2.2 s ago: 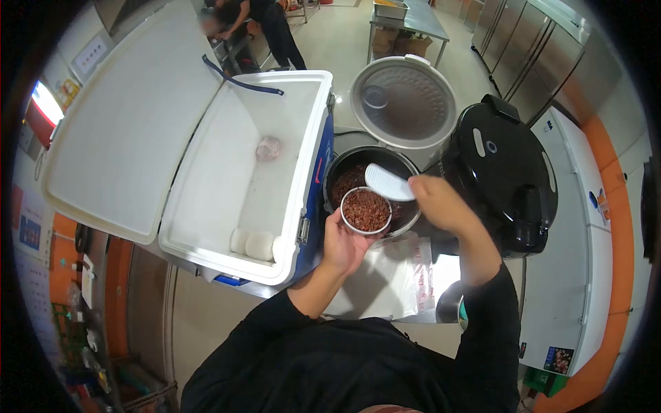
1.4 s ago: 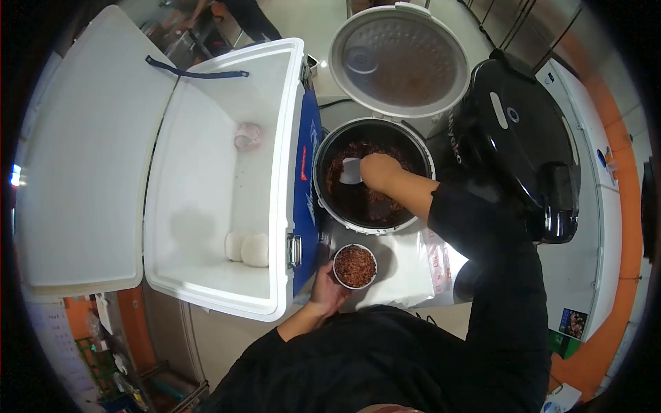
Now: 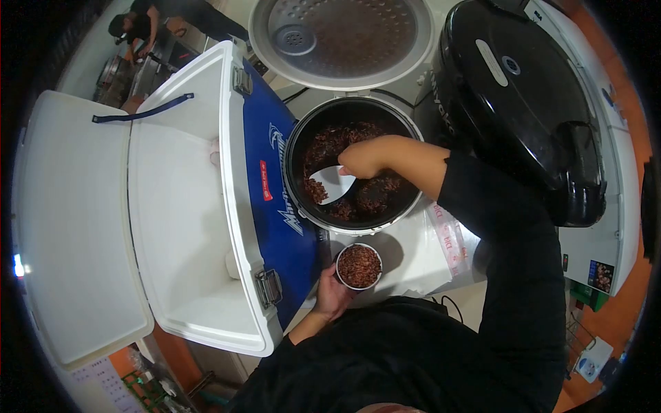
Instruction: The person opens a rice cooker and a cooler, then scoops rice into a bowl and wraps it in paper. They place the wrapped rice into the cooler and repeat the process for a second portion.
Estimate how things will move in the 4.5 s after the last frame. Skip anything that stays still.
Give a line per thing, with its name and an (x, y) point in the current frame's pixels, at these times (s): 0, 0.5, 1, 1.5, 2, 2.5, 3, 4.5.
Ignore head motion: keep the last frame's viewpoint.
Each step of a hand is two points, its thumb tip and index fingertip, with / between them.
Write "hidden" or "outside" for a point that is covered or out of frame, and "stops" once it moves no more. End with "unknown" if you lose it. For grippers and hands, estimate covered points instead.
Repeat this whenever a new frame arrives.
small white plastic bowl: (358, 266) (356, 268) (344, 256) (357, 278) (361, 280) (368, 271) (366, 266) (372, 278)
white rice paddle: (337, 181) (345, 178) (365, 261) (387, 275) (361, 167) (360, 163) (353, 188) (438, 275)
molded portion of red rice: (358, 266) (356, 268) (336, 260) (349, 281) (361, 280) (368, 271) (366, 266) (372, 278)
left hand: (333, 264)/(354, 253) (326, 267)/(351, 252) (313, 260)/(346, 234) (318, 280)/(350, 250) (330, 277)/(357, 260) (341, 265)/(360, 255) (339, 259)/(359, 253) (331, 282)/(368, 254)
right hand: (340, 175)/(354, 172) (359, 173)/(374, 174) (406, 282)/(396, 264) (411, 268)/(418, 266) (387, 168)/(394, 165) (363, 151)/(365, 153) (356, 179)/(357, 179) (466, 301)/(465, 282)

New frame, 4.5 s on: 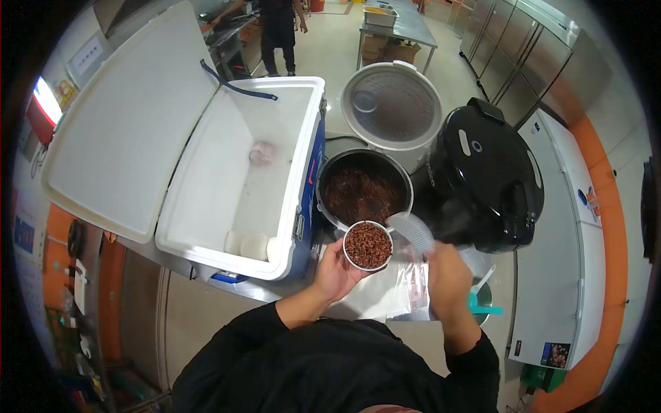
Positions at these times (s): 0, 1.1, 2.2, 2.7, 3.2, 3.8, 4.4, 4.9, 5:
small white plastic bowl: (368, 246) (342, 278) (336, 284) (328, 294) (350, 293) (398, 293) (395, 282) (396, 283) (405, 280)
white rice paddle: (415, 235) (438, 266) stops
wrapping paper with red RICE print: (387, 289) (387, 289) (407, 277) (385, 322) (388, 287) (400, 274) (393, 278) stops
molded portion of red rice: (368, 246) (341, 278) (335, 283) (327, 294) (349, 292) (398, 293) (396, 289) stops
left hand: (341, 239)/(369, 231) (322, 265)/(348, 264) (312, 272)/(338, 270) (304, 280)/(332, 277) (333, 278)/(357, 280) (384, 284)/(391, 272) (360, 324)/(382, 307) (366, 323)/(386, 310) (365, 323)/(385, 309)
right hand: (431, 257)/(431, 247) (416, 281)/(427, 277) (432, 276)/(434, 275) (390, 312)/(392, 316) (403, 250)/(408, 245) (419, 288)/(400, 281) (390, 294)/(401, 273) (390, 290)/(410, 273) (397, 284)/(419, 270)

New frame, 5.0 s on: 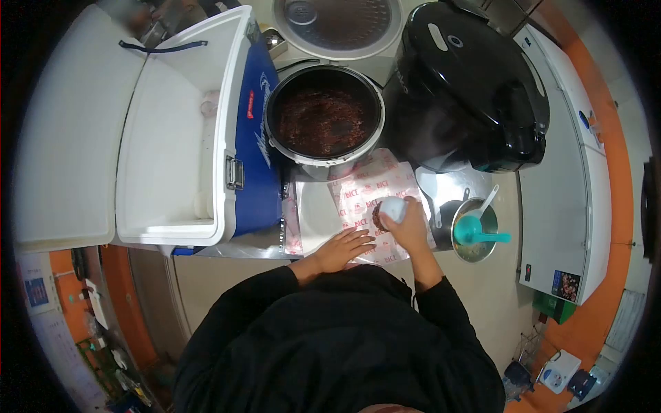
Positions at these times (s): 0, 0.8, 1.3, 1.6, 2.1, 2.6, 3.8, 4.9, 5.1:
small white plastic bowl: (393, 210) (300, 216) stops
wrapping paper with red RICE print: (377, 209) (377, 209) (386, 214) (383, 210) (382, 207) (379, 212) (379, 222) stops
left hand: (356, 264)/(375, 246) (346, 256)/(362, 245) (345, 236)/(350, 228) (350, 211)/(345, 212) (378, 248)/(391, 231) (379, 248)/(389, 229) (359, 233)/(366, 226) (365, 206)/(369, 200) (364, 216)/(367, 211)
right hand: (384, 216)/(407, 197) (369, 252)/(371, 224) (413, 253)/(413, 245) (420, 230)/(418, 231) (415, 218)/(419, 215) (397, 200)/(397, 187) (399, 243)/(394, 230) (403, 222)/(407, 207) (405, 224)/(405, 216)

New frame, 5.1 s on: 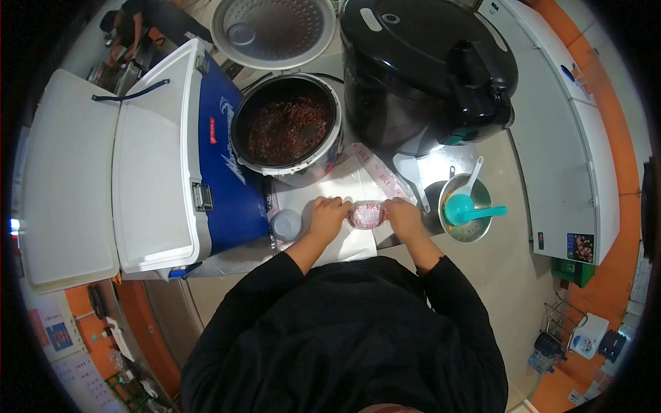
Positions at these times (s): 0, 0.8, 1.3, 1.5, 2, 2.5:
wrapping paper with red RICE print: (366, 215) (358, 208) (356, 211) (351, 216) (357, 214) (339, 224)
left hand: (345, 214)/(347, 209) (343, 231)/(342, 221) (342, 234)/(340, 222) (344, 238)/(342, 225) (343, 237)/(341, 217) (322, 225)/(329, 218)
right hand: (389, 214)/(388, 207) (357, 205)/(372, 200) (351, 211)/(371, 202) (341, 219)/(358, 213) (359, 207)/(370, 196) (343, 224)/(344, 201)

